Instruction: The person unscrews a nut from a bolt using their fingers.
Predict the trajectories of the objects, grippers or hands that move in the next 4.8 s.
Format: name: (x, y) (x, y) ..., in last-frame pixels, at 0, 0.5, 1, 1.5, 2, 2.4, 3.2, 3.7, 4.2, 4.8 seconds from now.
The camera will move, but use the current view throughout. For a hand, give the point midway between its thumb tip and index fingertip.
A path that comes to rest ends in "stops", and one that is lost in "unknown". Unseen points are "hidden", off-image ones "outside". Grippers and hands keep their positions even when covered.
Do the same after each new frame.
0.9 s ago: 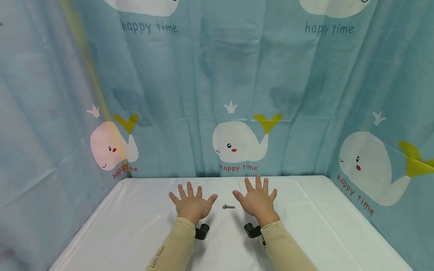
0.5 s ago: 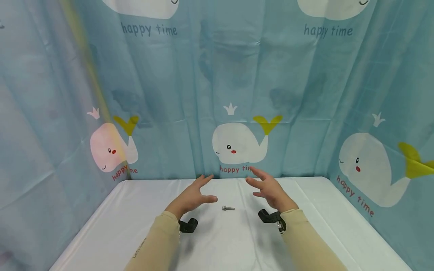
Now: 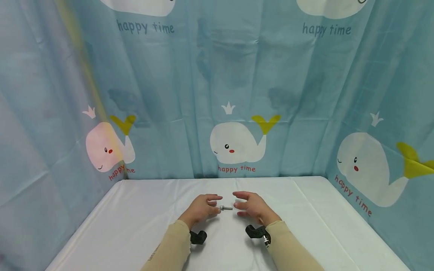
silver metal bolt: (227, 209) (227, 209) (225, 211) (224, 213) (226, 207) (226, 205) (221, 203) stops
right hand: (229, 202) (224, 208) (224, 214) (224, 214) (224, 209) (224, 206) (216, 200) (216, 203) (216, 204) (216, 200)

